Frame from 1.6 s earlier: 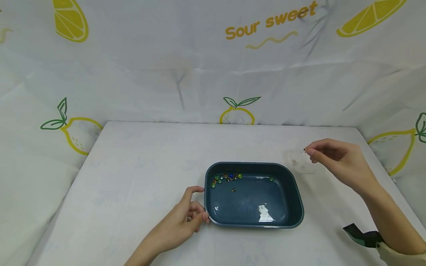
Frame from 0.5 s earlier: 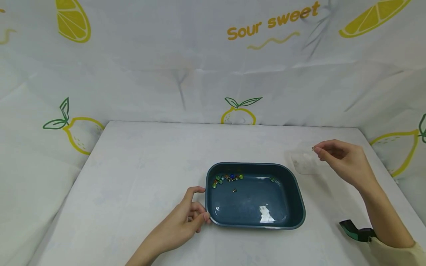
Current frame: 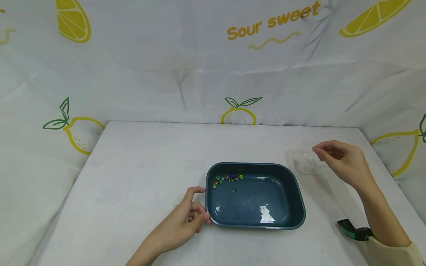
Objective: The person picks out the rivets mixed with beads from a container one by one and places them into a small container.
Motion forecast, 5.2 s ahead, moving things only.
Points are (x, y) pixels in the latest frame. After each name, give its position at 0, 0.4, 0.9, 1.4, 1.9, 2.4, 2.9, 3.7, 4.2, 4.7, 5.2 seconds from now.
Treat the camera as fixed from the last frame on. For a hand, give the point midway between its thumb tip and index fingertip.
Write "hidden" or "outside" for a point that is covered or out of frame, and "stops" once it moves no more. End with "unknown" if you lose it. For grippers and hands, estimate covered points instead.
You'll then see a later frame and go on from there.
right hand: (324, 152) (324, 152) (324, 152) (324, 152) (318, 152) (304, 157) (291, 165) (264, 178) (255, 180) (246, 185) (242, 192)

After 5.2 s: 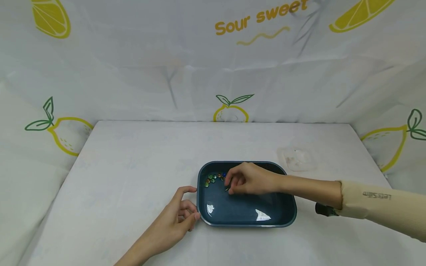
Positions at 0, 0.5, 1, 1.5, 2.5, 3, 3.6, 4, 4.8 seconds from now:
small metal rivet: (226, 189) (226, 189) (227, 191) (228, 192) (233, 188) (237, 182) (249, 175) (258, 169) (282, 156)
right hand: (234, 191) (233, 193) (233, 194) (233, 195) (239, 190) (245, 185) (256, 179) (266, 172) (290, 160)

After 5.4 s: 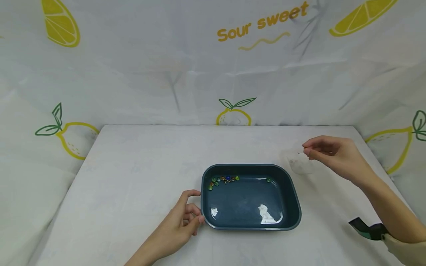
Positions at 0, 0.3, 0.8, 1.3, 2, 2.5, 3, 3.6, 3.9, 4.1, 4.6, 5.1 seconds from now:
right hand: (311, 153) (315, 152) (318, 151) (318, 151) (312, 152) (305, 152) (290, 154) (269, 161) (259, 165) (252, 168) (242, 174) (235, 179)

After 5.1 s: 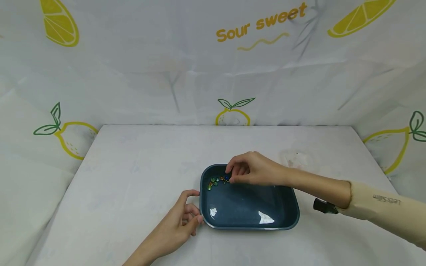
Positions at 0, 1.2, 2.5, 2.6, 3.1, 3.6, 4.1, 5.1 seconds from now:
small metal rivet: hidden hidden (232, 184) (234, 185) (233, 186) (235, 190) (236, 193) (236, 187)
right hand: (234, 179) (235, 187) (238, 186) (239, 187) (237, 189) (241, 192) (243, 193) (244, 188)

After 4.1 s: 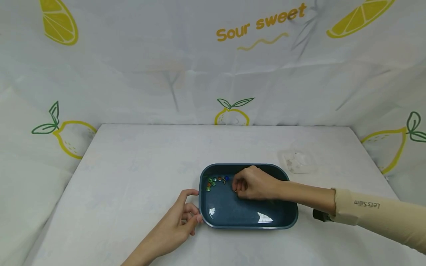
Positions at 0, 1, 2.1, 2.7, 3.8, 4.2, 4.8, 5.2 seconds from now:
small metal rivet: (236, 192) (235, 186) (254, 169) (274, 159) (304, 146) (305, 146) (304, 149) (303, 149)
right hand: (242, 193) (244, 187) (261, 173) (282, 163) (311, 150) (312, 150) (312, 153) (311, 153)

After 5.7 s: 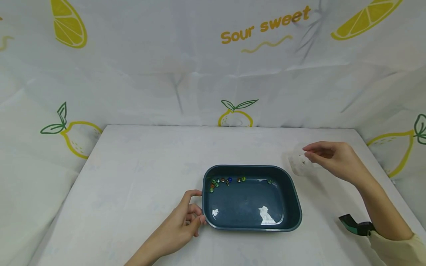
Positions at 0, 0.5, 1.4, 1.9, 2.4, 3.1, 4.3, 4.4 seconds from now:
right hand: (313, 155) (309, 155) (290, 156) (275, 161) (258, 170) (243, 177) (232, 188) (232, 188)

